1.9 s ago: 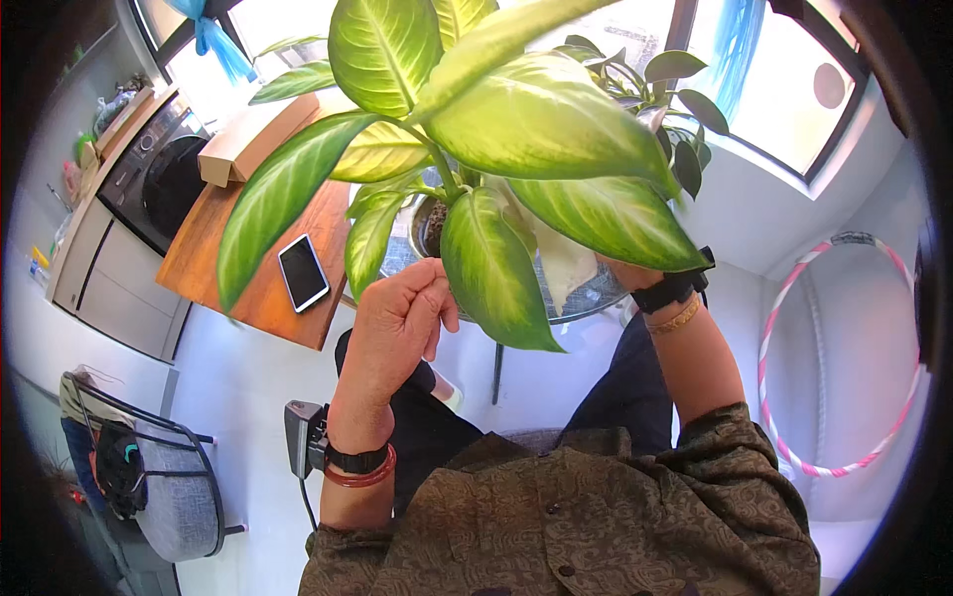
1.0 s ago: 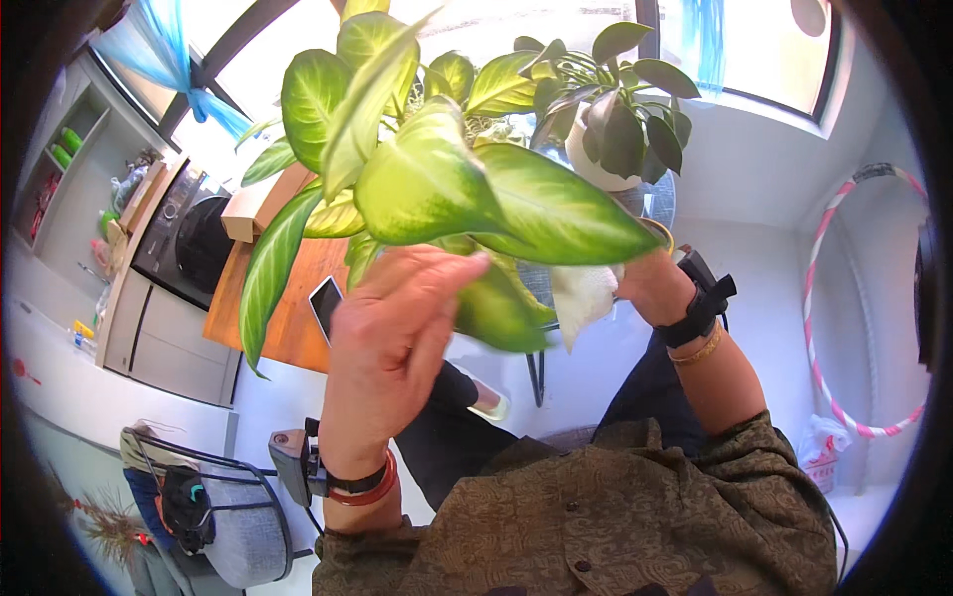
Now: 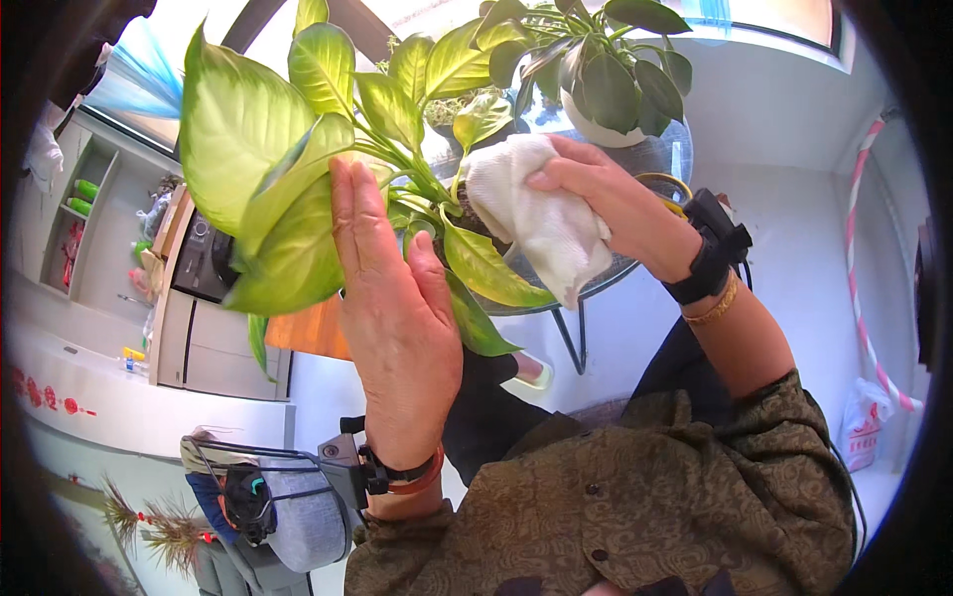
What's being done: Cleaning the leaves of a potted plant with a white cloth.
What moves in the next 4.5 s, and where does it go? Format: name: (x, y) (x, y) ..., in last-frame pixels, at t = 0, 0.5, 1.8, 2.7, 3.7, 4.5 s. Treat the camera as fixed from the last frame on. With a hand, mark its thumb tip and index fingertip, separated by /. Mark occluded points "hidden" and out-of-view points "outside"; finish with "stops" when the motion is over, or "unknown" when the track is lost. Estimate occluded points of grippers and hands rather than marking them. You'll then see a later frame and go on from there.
potted plant with large variegated leaves: (447, 203) (432, 200) (464, 198) (455, 213) (455, 217) (446, 225)
white cloth: (539, 212) (499, 209) (578, 237) (573, 260) (580, 256) (592, 254)
left hand: (413, 237)/(360, 162) (420, 253)/(382, 188) (434, 292)/(437, 236) (430, 294)/(429, 283) (421, 260)/(439, 248) (410, 233)/(423, 219)
right hand: (535, 178)/(513, 157) (481, 166)/(462, 160) (577, 204)/(553, 192) (570, 233)/(560, 216) (582, 232)/(569, 210) (600, 231)/(587, 205)

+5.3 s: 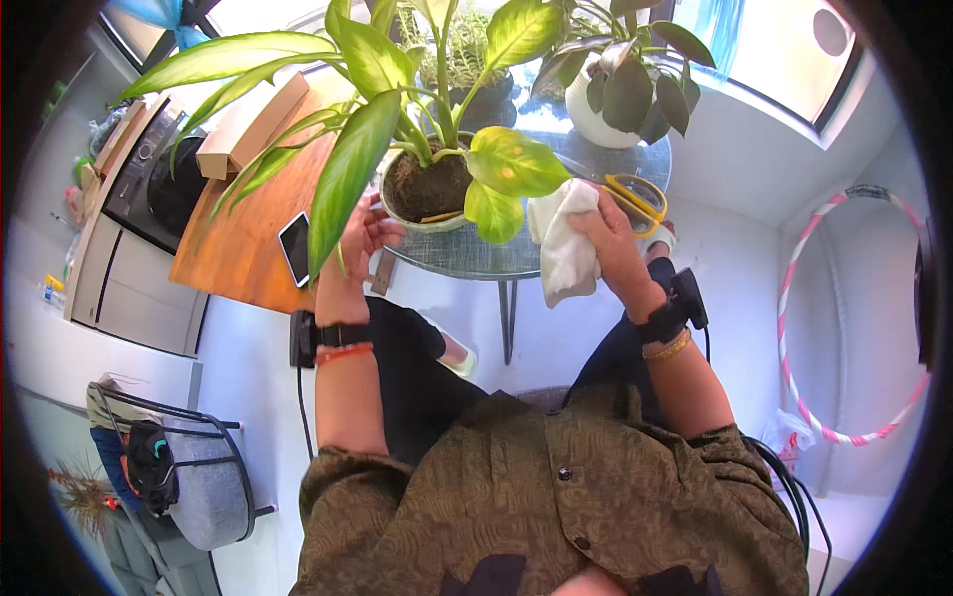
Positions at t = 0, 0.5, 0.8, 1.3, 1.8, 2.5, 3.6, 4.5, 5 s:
potted plant with large variegated leaves: (427, 167) (427, 167) (427, 167) (447, 167) (443, 166) (443, 174) (432, 165) stops
white cloth: (564, 238) (572, 237) (561, 235) (543, 222) (494, 127) (535, 233) (418, 287) (391, 211) (386, 179)
left hand: (367, 192)/(391, 194) (369, 215)/(387, 215) (363, 201)/(382, 201) (375, 208)/(390, 200) (370, 213)/(393, 203) (378, 199)/(393, 194) (432, 299)/(394, 268) (403, 218)/(377, 191) (392, 185)/(395, 163)
right hand: (573, 217)/(568, 187) (578, 202)/(565, 187) (562, 198)/(548, 175) (532, 163)/(520, 142) (496, 127)/(476, 112) (535, 175)/(512, 163) (479, 312)/(464, 281) (564, 208)/(560, 206) (556, 219)/(556, 214)

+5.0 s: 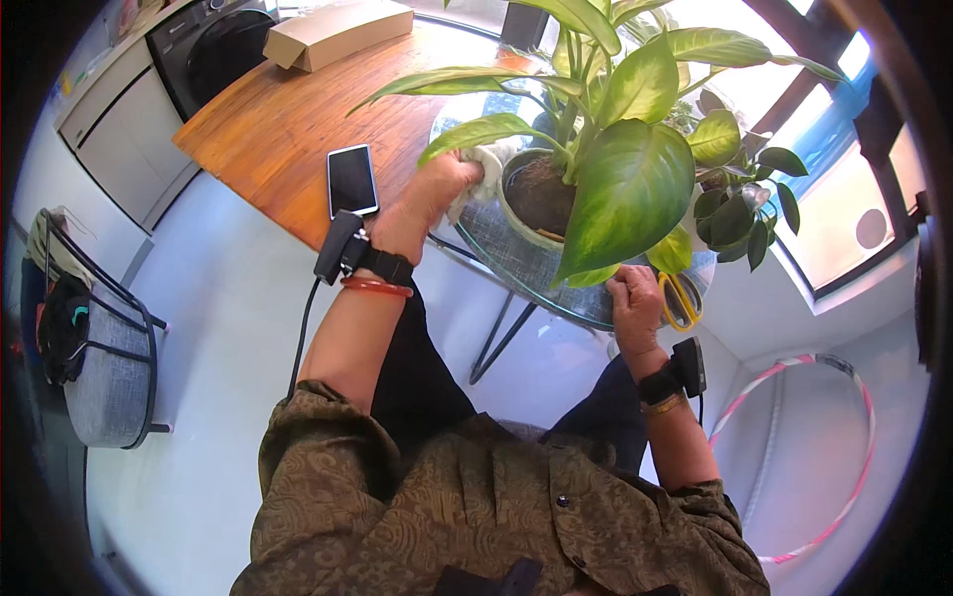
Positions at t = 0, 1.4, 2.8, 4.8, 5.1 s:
white cloth: (484, 164) (456, 182) (646, 291) (590, 210) (596, 245)
left hand: (489, 172)/(498, 153) (478, 180)/(491, 148) (598, 323)/(610, 316) (480, 192)/(488, 176) (482, 175)/(509, 173)
right hand: (615, 281)/(616, 276) (610, 245)/(609, 227) (650, 296)/(644, 272) (574, 167)/(568, 157) (599, 182)/(591, 168)

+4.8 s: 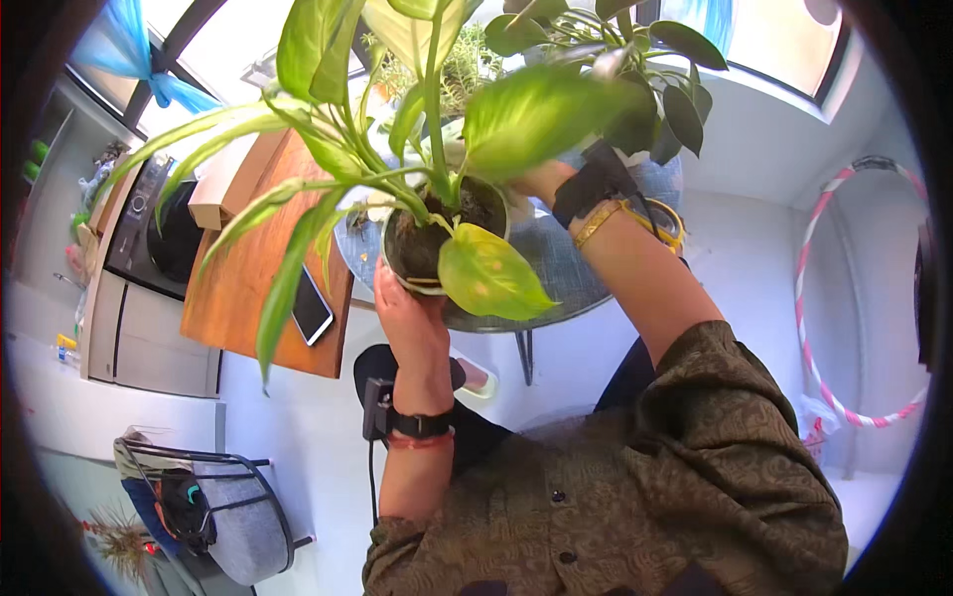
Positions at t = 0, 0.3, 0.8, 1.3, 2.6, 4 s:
white cloth: (514, 191) (533, 227) (541, 261) (539, 299) (504, 323) (478, 316)
left hand: (385, 264)/(391, 238) (382, 244)/(405, 223) (380, 227)/(398, 214) (377, 227)/(396, 217) (479, 358)/(442, 330) (633, 408)/(648, 345)
right hand: (469, 164)/(462, 156) (494, 167)/(481, 156) (547, 244)/(530, 220) (549, 282)/(531, 260) (511, 309)/(498, 292) (500, 307)/(480, 288)

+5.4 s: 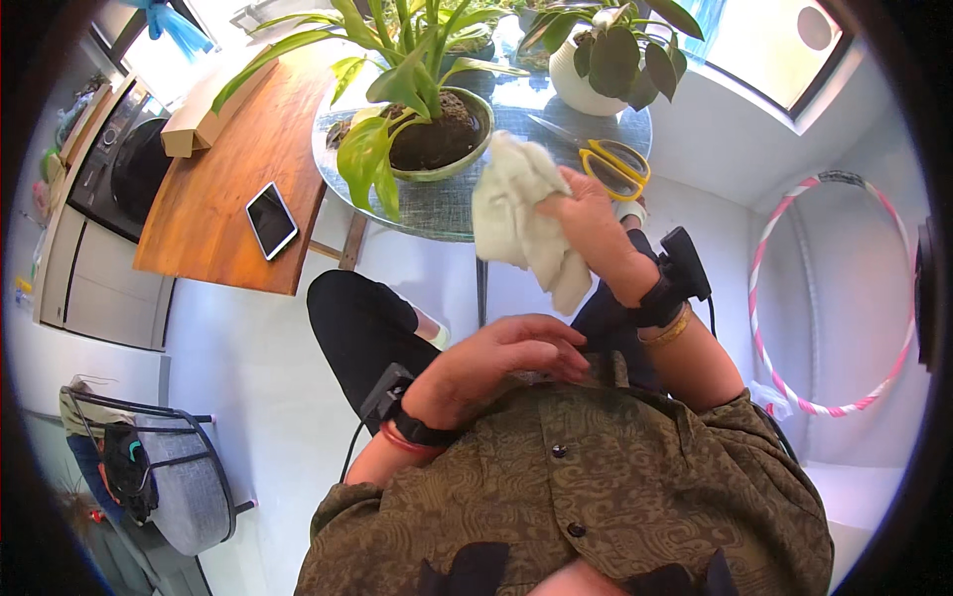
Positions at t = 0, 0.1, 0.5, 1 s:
white cloth: (524, 216) (517, 206) (492, 228) (500, 226)
left hand: (556, 345)/(577, 334) (510, 313)/(532, 307) (414, 219)/(425, 188) (409, 190)/(420, 171)
right hand: (531, 205)/(515, 181) (524, 188)/(513, 159) (497, 206)/(477, 186) (505, 199)/(484, 185)

